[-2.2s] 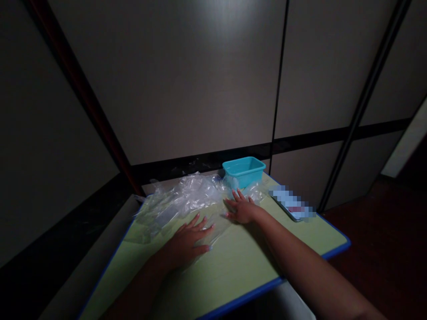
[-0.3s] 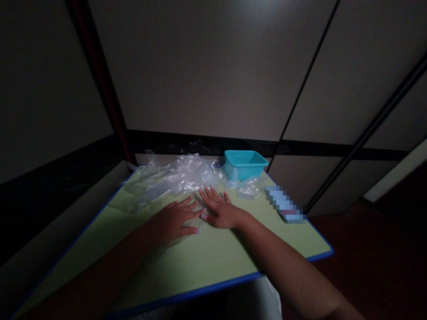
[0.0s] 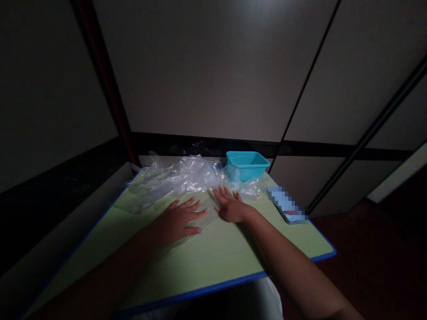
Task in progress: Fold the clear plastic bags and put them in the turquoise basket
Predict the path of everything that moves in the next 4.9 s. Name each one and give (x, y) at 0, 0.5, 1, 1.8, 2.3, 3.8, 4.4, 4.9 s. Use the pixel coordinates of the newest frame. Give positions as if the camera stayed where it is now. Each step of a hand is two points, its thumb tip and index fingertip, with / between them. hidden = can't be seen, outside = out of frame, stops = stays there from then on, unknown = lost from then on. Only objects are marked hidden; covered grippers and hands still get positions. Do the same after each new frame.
right hand: (217, 211)/(214, 189) (216, 210)/(218, 187) (213, 213)/(216, 187) (216, 205)/(213, 187) (209, 212)/(205, 202) (213, 210)/(215, 192) (214, 220)/(216, 192) (209, 225)/(210, 194)

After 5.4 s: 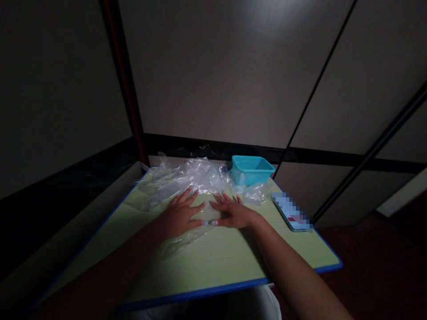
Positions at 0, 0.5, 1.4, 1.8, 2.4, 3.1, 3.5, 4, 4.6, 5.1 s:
left hand: (202, 223)/(206, 205) (202, 229)/(207, 208) (195, 198)/(195, 192) (222, 240)/(229, 210) (197, 230)/(193, 220) (185, 219)/(189, 217) (179, 220)/(180, 224) (201, 231)/(198, 221) (184, 223)/(186, 220) (195, 208)/(195, 208)

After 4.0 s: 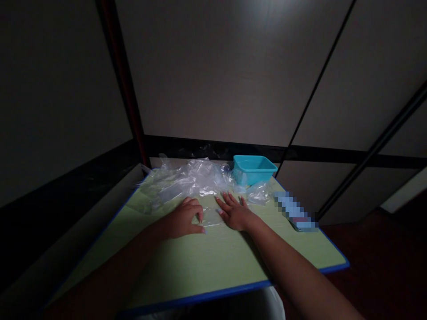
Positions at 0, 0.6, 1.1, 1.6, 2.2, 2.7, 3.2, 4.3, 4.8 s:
clear plastic bag folded into a strip: (209, 217) (208, 216) (208, 217) (208, 217) (211, 216) (211, 220) (211, 216) (221, 214) (221, 213)
left hand: (204, 232)/(201, 222) (187, 225)/(190, 222) (198, 210)/(198, 209) (212, 213)/(211, 194) (233, 247)/(234, 211) (223, 229)/(218, 207) (226, 229)/(222, 206) (214, 225)/(221, 208) (202, 191)/(212, 195)

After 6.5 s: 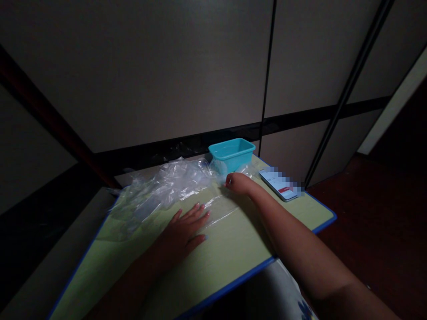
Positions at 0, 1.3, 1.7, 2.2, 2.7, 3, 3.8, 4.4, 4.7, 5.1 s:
clear plastic bag folded into a strip: (208, 213) (210, 220) (212, 216) (212, 216) (214, 221) (213, 223) (213, 220) (214, 222) stops
left hand: (204, 236)/(211, 215) (207, 226)/(206, 213) (207, 232)/(212, 214) (207, 234)/(211, 216) (206, 236)/(212, 216) (206, 236)/(212, 216) (204, 231)/(213, 213) (207, 236)/(219, 223) (207, 237)/(219, 223) (207, 237)/(216, 219)
right hand: (224, 186)/(226, 186) (225, 188)/(227, 186) (233, 194)/(236, 192) (227, 198)/(233, 196) (227, 199)/(227, 199) (230, 207)/(231, 206) (233, 202)/(234, 200) (230, 200)/(234, 197) (212, 197)/(222, 209) (202, 211)/(217, 219)

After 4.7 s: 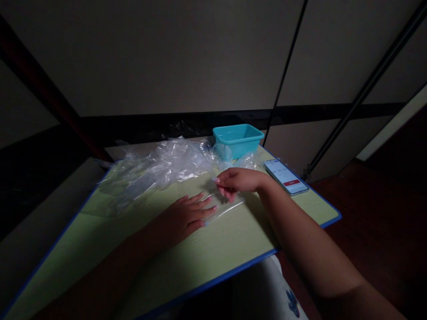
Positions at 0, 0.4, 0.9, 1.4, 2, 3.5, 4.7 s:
clear plastic bag folded into a strip: (213, 207) (212, 209) (213, 209) (200, 211) (193, 211) (191, 215) (197, 212)
left hand: (204, 222)/(218, 209) (204, 223)/(214, 205) (202, 221)/(213, 202) (190, 198)/(197, 184) (164, 178)/(163, 174) (155, 175)/(164, 175) (177, 188)/(178, 190)
right hand: (214, 182)/(224, 195) (203, 195)/(218, 205) (212, 192)/(231, 204) (212, 177)/(214, 179) (192, 217)/(183, 196) (167, 276)/(148, 242) (211, 194)/(208, 188)

